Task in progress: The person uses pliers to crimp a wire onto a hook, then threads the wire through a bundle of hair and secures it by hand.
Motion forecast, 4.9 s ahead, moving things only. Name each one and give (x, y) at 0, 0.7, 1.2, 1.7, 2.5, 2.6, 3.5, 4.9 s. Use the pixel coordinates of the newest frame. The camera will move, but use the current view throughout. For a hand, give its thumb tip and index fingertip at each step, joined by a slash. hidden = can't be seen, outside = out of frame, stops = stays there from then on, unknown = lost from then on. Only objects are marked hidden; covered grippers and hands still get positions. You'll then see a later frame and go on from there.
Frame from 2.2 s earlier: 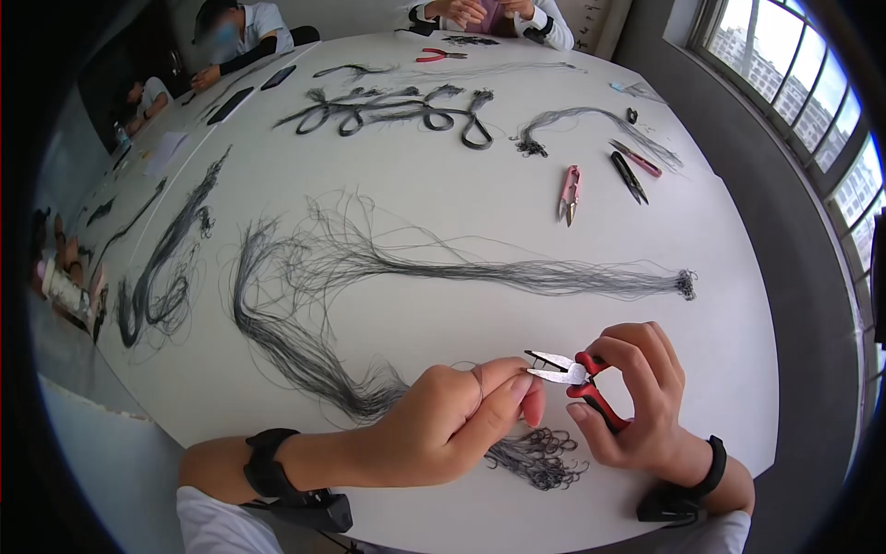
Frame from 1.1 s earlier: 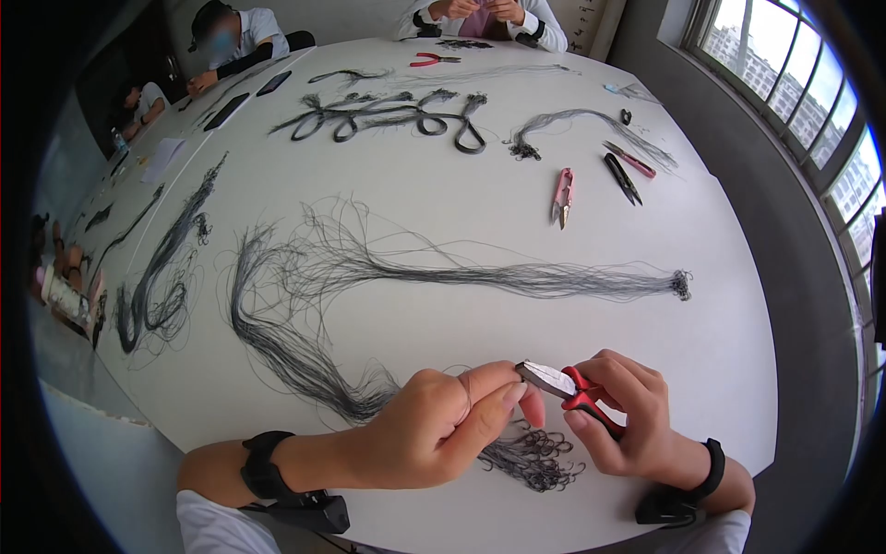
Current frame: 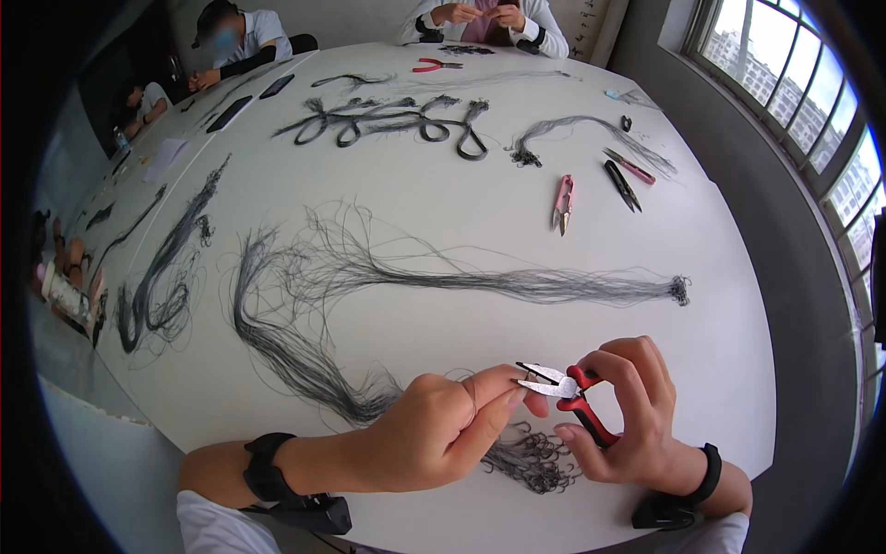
red and black pliers: (579, 391) (581, 402) (575, 396) (590, 363) (591, 396) (596, 402) (579, 387) (583, 405)
fishing hook with thin line: (530, 373) (532, 379) (528, 373) (525, 363) (552, 414) (553, 414) (519, 361) (532, 388)
left hand: (512, 397)/(538, 393) (513, 403)/(527, 416) (515, 393)/(517, 422) (507, 380)/(508, 411) (536, 429)/(538, 448) (537, 431)/(538, 453) (502, 381)/(496, 424) (517, 412)/(508, 451)
right hand: (553, 420)/(587, 365) (559, 418)/(584, 386) (572, 415)/(568, 402) (582, 395)/(588, 367) (567, 425)/(558, 404) (568, 424)/(560, 400) (564, 404)/(586, 368) (550, 423)/(579, 382)

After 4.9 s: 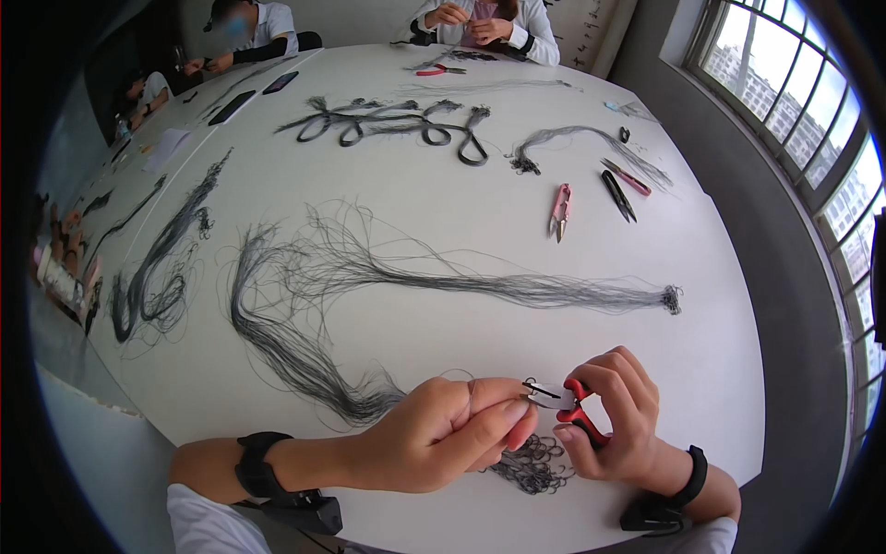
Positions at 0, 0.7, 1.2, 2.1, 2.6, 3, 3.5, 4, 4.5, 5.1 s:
red and black pliers: (577, 406) (580, 408) (572, 383) (572, 364) (574, 356) (574, 352) (568, 355) (545, 371) stops
fishing hook with thin line: (530, 386) (529, 385) (520, 367) (531, 341) (529, 340) (529, 336) (537, 334) (536, 386) (551, 423) (552, 430)
left hand: (515, 409)/(505, 447) (516, 410)/(508, 448) (511, 378)/(510, 421) (509, 375)/(502, 415) (507, 371)/(499, 413) (503, 367)/(496, 408) (505, 366)/(497, 409) (519, 388)/(504, 431) (515, 417)/(519, 446) (526, 425)/(544, 420)
right hand: (545, 422)/(574, 383) (554, 416)/(579, 390) (561, 393)/(580, 370) (567, 380)/(576, 373) (566, 373)/(582, 357) (568, 363)/(579, 357) (573, 367)/(572, 376) (551, 387)/(561, 353) (565, 429)/(548, 428) (567, 440)/(554, 434)

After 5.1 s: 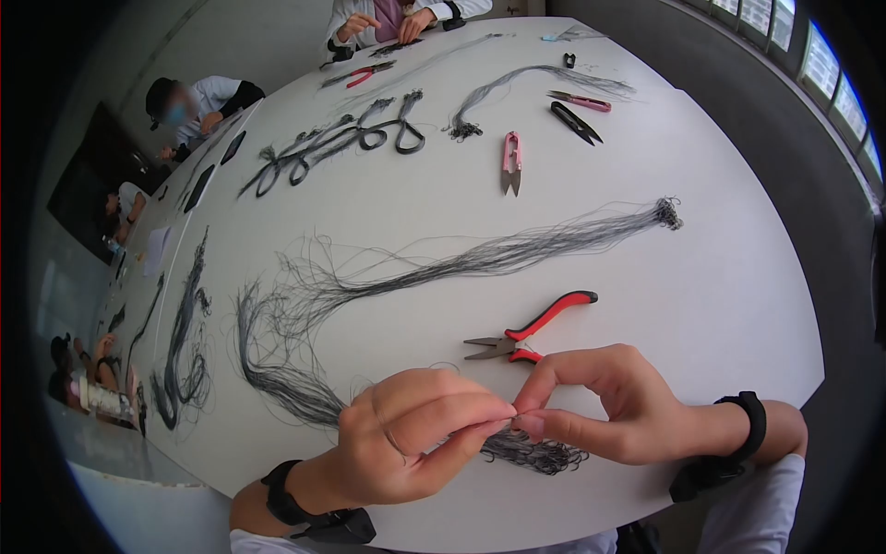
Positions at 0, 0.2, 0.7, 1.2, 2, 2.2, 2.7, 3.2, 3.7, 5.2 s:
fishing hook with thin line: (514, 417) (512, 419) (509, 411) (525, 372) (648, 203) (653, 202) (663, 206) hidden hidden hidden
fishing hook with thin line: hidden hidden hidden hidden hidden hidden hidden hidden (500, 407) (450, 445)
left hand: (486, 416)/(495, 410) (484, 418)/(494, 412) (478, 418)/(486, 409) (305, 353)/(408, 384) (220, 248)/(241, 236) (209, 267)/(221, 245) (242, 263)/(258, 249) (469, 405)/(469, 389) (470, 399)/(477, 388) (289, 334)/(468, 299)
right hand: (532, 427)/(520, 420) (532, 424)/(517, 422) (537, 419)/(531, 414) (553, 373)/(544, 380) (655, 201)/(652, 212) (660, 205)/(658, 215) (669, 206)/(672, 214) (563, 372)/(557, 368) (520, 396)/(518, 390) (513, 428)/(510, 425)

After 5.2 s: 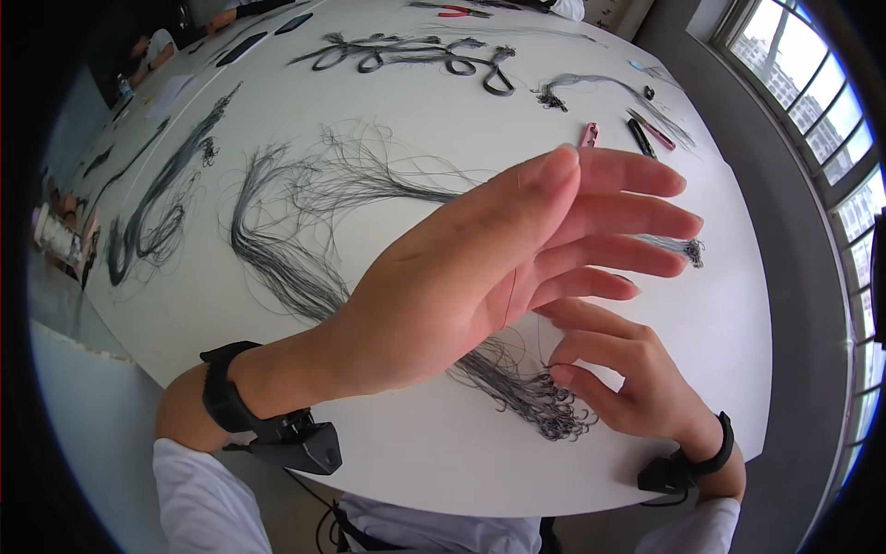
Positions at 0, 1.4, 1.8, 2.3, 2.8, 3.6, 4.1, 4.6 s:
fishing hook with thin line: (550, 366) (620, 292) (547, 393) (520, 401) (486, 430) (585, 388) (586, 374) (567, 317)
left hand: (563, 144)/(666, 215) (530, 140)/(634, 306) (597, 312)/(619, 293) (589, 223)/(628, 219) (589, 228)/(643, 214) (563, 384)/(579, 412) (566, 386)/(563, 432) (545, 331)/(539, 374)
right hand: (568, 374)/(568, 369) (641, 286)/(630, 296) (552, 410)/(548, 403) (548, 416)/(547, 411) (516, 433)/(503, 420) (619, 381)/(617, 376) (614, 359)/(608, 362) (586, 334)/(603, 288)

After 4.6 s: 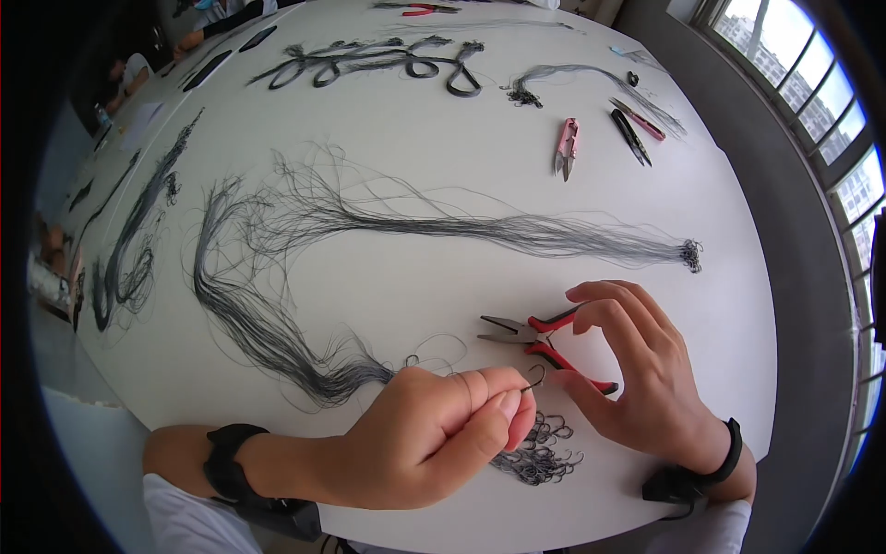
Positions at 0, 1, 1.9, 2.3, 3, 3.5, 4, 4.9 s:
red and black pliers: (550, 335) (583, 366) (592, 365) (596, 375) (585, 407) (590, 385) (589, 380) (589, 376)
fishing hook with thin line: (534, 378) (502, 340) (510, 336) (513, 340) (508, 336) (514, 349) (516, 346) (511, 352)
left hand: (506, 401)/(503, 442) (476, 371)/(472, 405) (486, 374)/(506, 363) (496, 391)/(504, 353) (485, 385)/(512, 336) (484, 395)/(516, 364) (489, 386)/(499, 407) (474, 379)/(477, 431)
right hand: (566, 377)/(583, 329) (560, 394)/(598, 375) (566, 397)/(601, 373) (568, 401)/(603, 379) (565, 422)/(597, 407) (563, 411)/(599, 389) (571, 402)/(594, 394) (570, 401)/(597, 387)

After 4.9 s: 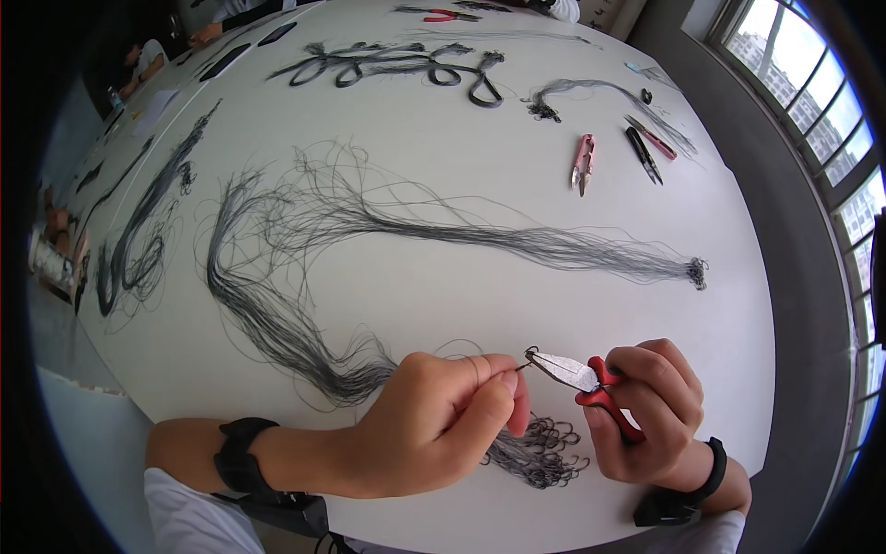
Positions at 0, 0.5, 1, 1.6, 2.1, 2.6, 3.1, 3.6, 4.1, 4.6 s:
red and black pliers: (602, 384) (593, 380) (588, 383) (588, 388) (584, 394) (580, 370) (584, 360) (588, 348) (599, 355) (596, 374)
fishing hook with thin line: (530, 359) (534, 352) (527, 352) (531, 368) (530, 365) (524, 347) (526, 343) (530, 331) (541, 328) (541, 340)
left hand: (497, 382)/(496, 433) (503, 382)/(523, 407) (512, 385)/(523, 400) (512, 394)/(521, 423) (516, 386)/(526, 414) (509, 363)/(510, 413) (505, 368)/(499, 417) (507, 357)/(504, 407) (501, 335)/(500, 387) (520, 348)/(525, 333)
right hand: (582, 407)/(608, 394) (575, 413)/(603, 393) (564, 407)/(603, 387) (555, 416)/(585, 372) (569, 418)/(576, 390) (565, 395)/(581, 367) (566, 393)/(583, 368) (574, 370)/(593, 348) (589, 378)/(595, 360) (588, 392)/(594, 372)

